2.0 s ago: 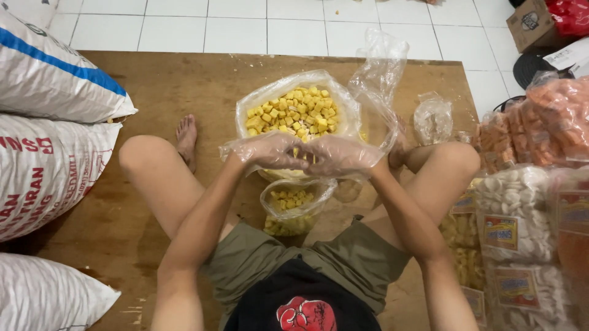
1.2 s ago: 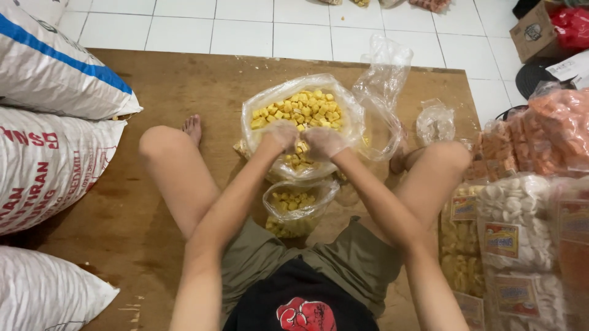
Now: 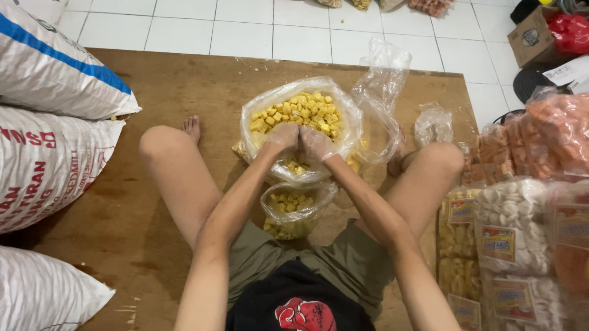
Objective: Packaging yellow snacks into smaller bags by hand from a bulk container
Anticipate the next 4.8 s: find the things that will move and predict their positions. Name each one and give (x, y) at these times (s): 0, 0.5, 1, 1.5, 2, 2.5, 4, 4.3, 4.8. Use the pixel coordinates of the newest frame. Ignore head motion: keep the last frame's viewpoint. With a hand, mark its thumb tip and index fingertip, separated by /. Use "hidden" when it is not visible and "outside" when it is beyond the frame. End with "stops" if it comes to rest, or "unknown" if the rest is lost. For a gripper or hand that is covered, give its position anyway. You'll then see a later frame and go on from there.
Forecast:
handful of yellow snack cubes: hidden (300, 109) (305, 107) (304, 123) (303, 140) (302, 156) hidden (308, 123) (308, 163)
left hand: (296, 147)/(295, 147) (305, 120)/(304, 111) (308, 114)/(309, 105) (292, 149)/(292, 146) (299, 132)/(296, 127) (303, 171)/(309, 159) (296, 121)/(295, 123) (309, 130)/(305, 125) (307, 170)/(306, 172)
right hand: (298, 141)/(299, 137) (304, 124)/(299, 110) (307, 122)/(304, 107) (294, 154)/(294, 149) (295, 143)/(298, 129) (302, 181)/(307, 171) (299, 135)/(301, 127) (303, 144)/(304, 123) (312, 178)/(310, 172)

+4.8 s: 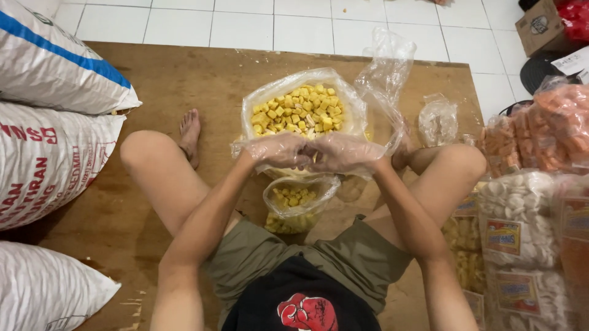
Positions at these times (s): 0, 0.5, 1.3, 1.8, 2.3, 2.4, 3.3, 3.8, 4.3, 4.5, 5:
handful of yellow snack cubes: (309, 155) hidden hidden (301, 108) (301, 140) (302, 139) hidden hidden (304, 127) (302, 132) hidden
left hand: (308, 163)/(307, 165) (295, 138)/(295, 126) (296, 134)/(295, 133) (302, 120)/(299, 117) (301, 154)/(305, 152) (300, 146)/(304, 145) (299, 136)/(296, 136) (298, 137)/(294, 138) (296, 138)/(294, 137) (298, 142)/(300, 140) (299, 172)/(301, 166)
right hand: (313, 171)/(311, 164) (319, 130)/(319, 121) (302, 144)/(303, 130) (299, 117)/(298, 108) (306, 150)/(309, 146) (307, 148)/(312, 144) (307, 144)/(310, 142) (306, 138)/(306, 134) (305, 133)/(308, 132) (308, 153)/(307, 155) (313, 142)/(315, 139)

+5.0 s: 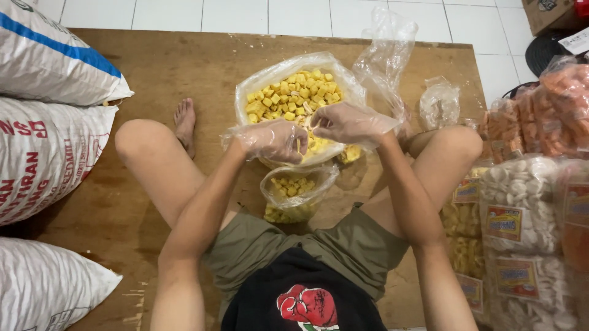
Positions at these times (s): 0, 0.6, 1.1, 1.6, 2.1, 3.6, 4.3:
handful of yellow snack cubes: hidden hidden hidden (297, 100) (304, 144) hidden (303, 98)
left hand: (297, 163)/(299, 157) (288, 135)/(286, 125) (284, 124)/(285, 123) (296, 114)/(294, 113) (306, 160)/(299, 160) (291, 118)/(293, 117) (306, 112)/(309, 104)
right hand: (310, 132)/(313, 128) (314, 121)/(313, 120) (305, 131)/(308, 130) (293, 116)/(296, 104) (317, 167)/(313, 156) (291, 119)/(295, 114) (299, 119)/(306, 116)

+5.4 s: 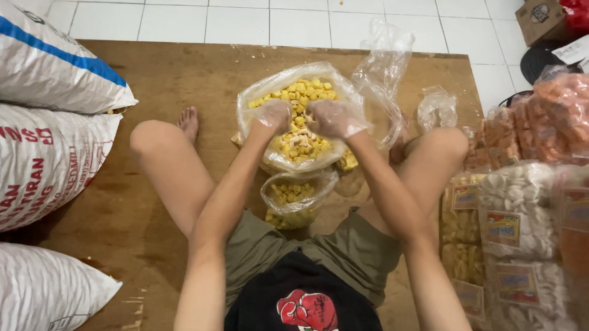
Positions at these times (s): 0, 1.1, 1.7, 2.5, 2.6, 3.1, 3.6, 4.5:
handful of yellow snack cubes: hidden (294, 111) (301, 136) (298, 121) (299, 123) hidden hidden (300, 170)
left hand: (288, 133)/(283, 127) (293, 126)/(288, 119) (301, 160)/(302, 148) (299, 136)/(298, 122) (299, 136)/(296, 128) (286, 136)/(283, 142) (284, 141)/(280, 139) (297, 194)/(293, 175)
right hand: (308, 130)/(310, 118) (284, 123)/(290, 109) (294, 143)/(293, 145) (301, 130)/(304, 126) (300, 133)/(304, 130) (285, 155)/(292, 147) (286, 149)/(291, 143) (301, 192)/(309, 184)

